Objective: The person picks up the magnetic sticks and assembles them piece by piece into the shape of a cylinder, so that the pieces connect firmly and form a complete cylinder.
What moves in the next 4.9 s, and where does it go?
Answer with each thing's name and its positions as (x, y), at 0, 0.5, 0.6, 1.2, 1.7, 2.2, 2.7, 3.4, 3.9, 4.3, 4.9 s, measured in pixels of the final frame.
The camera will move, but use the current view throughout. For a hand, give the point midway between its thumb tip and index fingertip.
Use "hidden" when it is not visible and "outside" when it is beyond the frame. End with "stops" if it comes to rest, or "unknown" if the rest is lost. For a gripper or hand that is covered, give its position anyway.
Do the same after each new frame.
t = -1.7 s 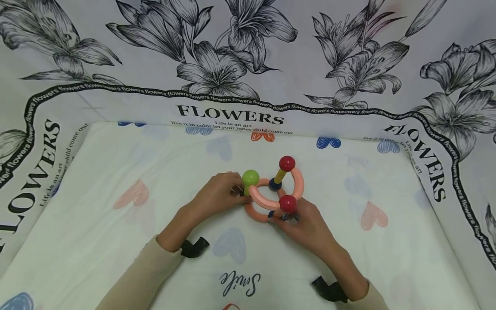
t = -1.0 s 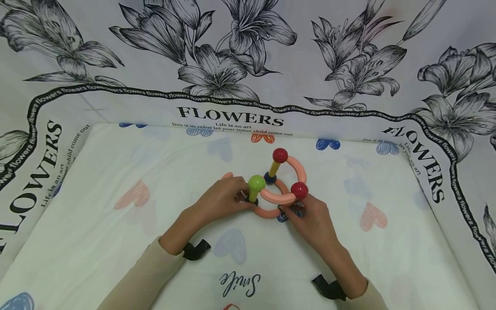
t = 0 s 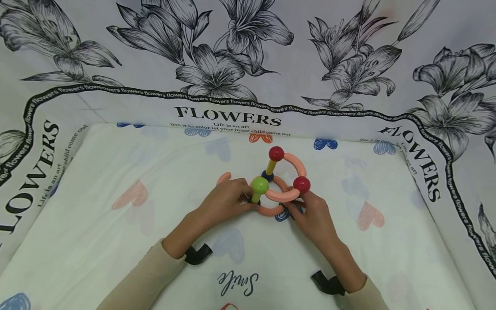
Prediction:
left hand: (251, 207) (250, 207) (250, 207) (251, 207) (252, 205) (250, 205) (239, 187) (221, 173) (219, 176) (221, 178) (221, 184)

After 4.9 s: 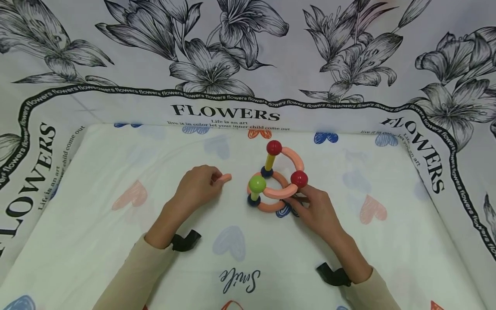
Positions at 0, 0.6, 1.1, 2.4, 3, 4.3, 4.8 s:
curved salmon-pink magnetic stick: (222, 180) (222, 179) (224, 175) (252, 156) stops
left hand: (220, 181) (217, 177) (220, 174) (248, 155) (250, 155) (252, 158) (245, 161)

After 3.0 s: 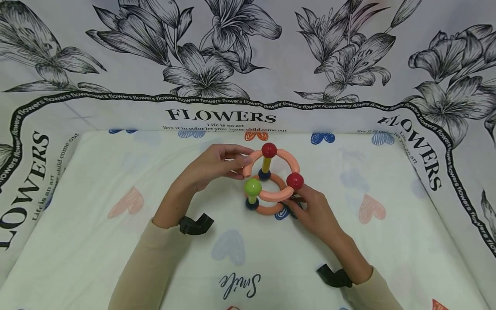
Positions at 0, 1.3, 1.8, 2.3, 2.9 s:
left hand: (246, 158) (248, 161) (241, 165) (247, 202) (244, 201)

